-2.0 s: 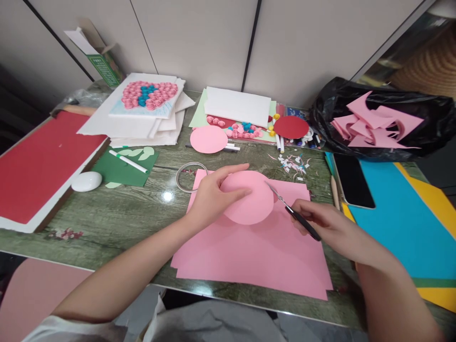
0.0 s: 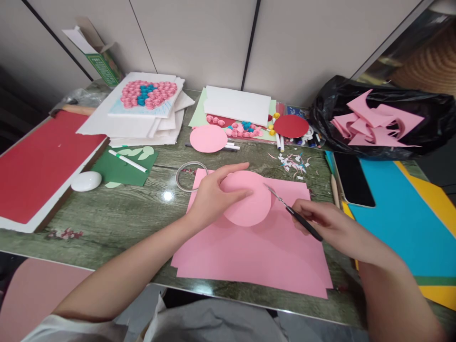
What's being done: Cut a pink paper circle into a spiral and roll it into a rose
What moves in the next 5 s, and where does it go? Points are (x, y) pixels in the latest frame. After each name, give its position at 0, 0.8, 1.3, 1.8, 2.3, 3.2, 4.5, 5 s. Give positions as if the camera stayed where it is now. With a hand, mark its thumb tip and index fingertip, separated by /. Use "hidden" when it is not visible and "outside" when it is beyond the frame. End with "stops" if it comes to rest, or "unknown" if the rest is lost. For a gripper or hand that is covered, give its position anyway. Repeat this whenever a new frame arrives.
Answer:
right hand: (298, 219)/(304, 229) (289, 218)/(300, 227) (293, 217)/(302, 228) (298, 219)/(303, 229) (295, 218)/(301, 229) (292, 218)/(299, 228) (285, 216)/(294, 226) (289, 217)/(298, 227)

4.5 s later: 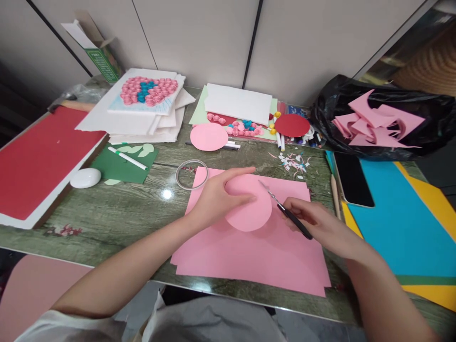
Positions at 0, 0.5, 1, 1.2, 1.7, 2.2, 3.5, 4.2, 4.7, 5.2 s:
left hand: (252, 197)/(254, 170) (251, 194)/(251, 166) (250, 192)/(248, 163) (249, 190)/(248, 160) (252, 196)/(253, 167) stops
right hand: (285, 215)/(294, 225) (289, 216)/(298, 226) (292, 216)/(301, 226) (294, 217)/(301, 226) (284, 216)/(294, 226) (287, 217)/(295, 225) (289, 217)/(299, 227) (288, 216)/(298, 226) (297, 218)/(302, 226) (295, 217)/(302, 227)

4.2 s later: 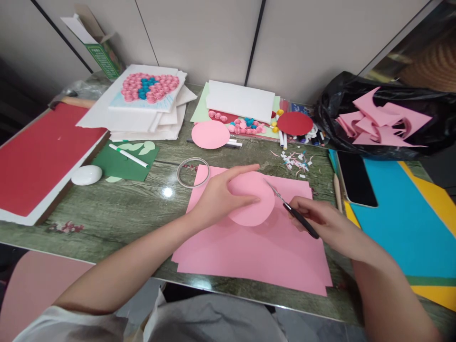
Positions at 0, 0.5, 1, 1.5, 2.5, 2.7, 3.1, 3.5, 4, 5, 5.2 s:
pink paper circle: (251, 199) (249, 195) (250, 196) (252, 199) (251, 194) (252, 196) (254, 199) (253, 196) (253, 196) (249, 186) (249, 186)
black-handled scissors: (290, 209) (293, 208) (294, 210) (292, 210) (298, 209) (296, 210) (294, 211) (296, 210) (294, 209) (295, 201) (294, 203)
left hand: (258, 198)/(258, 166) (256, 196)/(256, 162) (256, 196)/(257, 164) (257, 202)/(261, 168) (255, 197)/(256, 163) (256, 200)/(258, 167) (257, 203)/(263, 170) (256, 201)/(259, 165) (255, 199)/(258, 168) (252, 188)/(244, 160) (252, 188)/(244, 160)
right hand: (290, 215)/(300, 225) (300, 217)/(304, 225) (298, 216)/(305, 226) (293, 215)/(302, 225) (302, 217)/(313, 227) (300, 217)/(308, 227) (295, 216)/(303, 225) (300, 218)/(309, 227) (298, 216)/(306, 226) (297, 212)/(304, 220) (295, 212)/(303, 221)

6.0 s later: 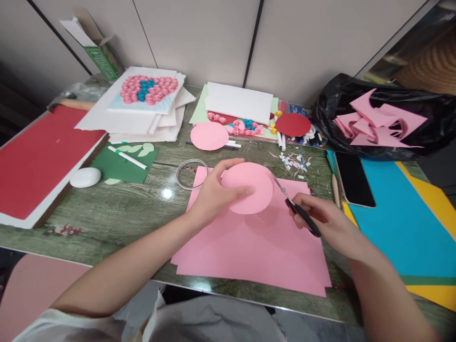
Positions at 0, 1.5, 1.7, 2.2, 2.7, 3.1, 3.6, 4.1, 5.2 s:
pink paper circle: (248, 188) (248, 190) (249, 192) (250, 192) (249, 192) (251, 196) (251, 197) (251, 198) (245, 189)
black-handled scissors: (291, 204) (296, 207) (295, 207) (295, 207) (297, 207) (297, 209) (296, 208) (299, 203) (305, 208)
left hand: (253, 189)/(242, 162) (252, 192)/(247, 163) (254, 194)/(249, 165) (254, 195)/(250, 165) (252, 194)/(250, 165) (252, 199)/(255, 170) (252, 200)/(256, 171) (253, 201)/(256, 174) (248, 189)/(246, 160)
right hand: (292, 216)/(300, 223) (295, 214)/(306, 225) (293, 215)/(305, 224) (295, 214)/(310, 226) (304, 215)/(313, 226) (299, 216)/(308, 226) (301, 215)/(311, 227) (302, 208)/(308, 219) (321, 214)/(294, 218)

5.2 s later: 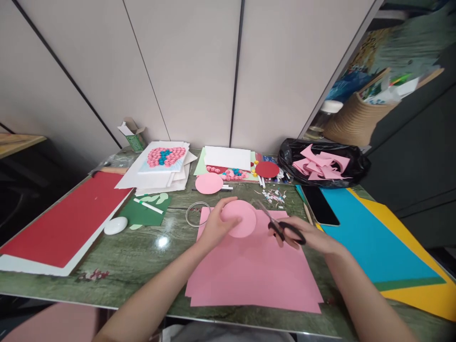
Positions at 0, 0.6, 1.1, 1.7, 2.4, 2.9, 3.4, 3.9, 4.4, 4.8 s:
pink paper circle: (239, 219) (241, 220) (246, 228) (245, 228) (245, 230) (244, 232) (242, 218) (244, 221) stops
left hand: (240, 217)/(237, 199) (243, 219)/(239, 200) (249, 229)/(249, 208) (248, 229)/(249, 207) (247, 231)/(249, 208) (245, 233)/(250, 210) (242, 219)/(236, 197) (244, 223)/(241, 201) stops
right hand: (282, 227)/(274, 236) (276, 233)/(276, 244) (273, 238)/(274, 245) (276, 239)/(284, 246) (277, 239)/(286, 247) (276, 239)/(288, 247) (277, 233)/(283, 242) (275, 232)/(283, 240) (276, 233)/(285, 241) (278, 234)/(288, 242)

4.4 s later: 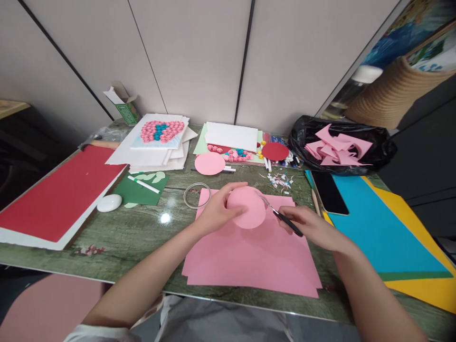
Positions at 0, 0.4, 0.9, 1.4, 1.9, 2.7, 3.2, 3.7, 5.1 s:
left hand: (246, 209)/(247, 185) (246, 210)/(248, 186) (244, 204)/(240, 181) (245, 209)/(248, 184) (245, 208)/(247, 184) (244, 209)/(247, 183) (247, 216)/(254, 193) (246, 217)/(254, 191) (245, 212)/(249, 190)

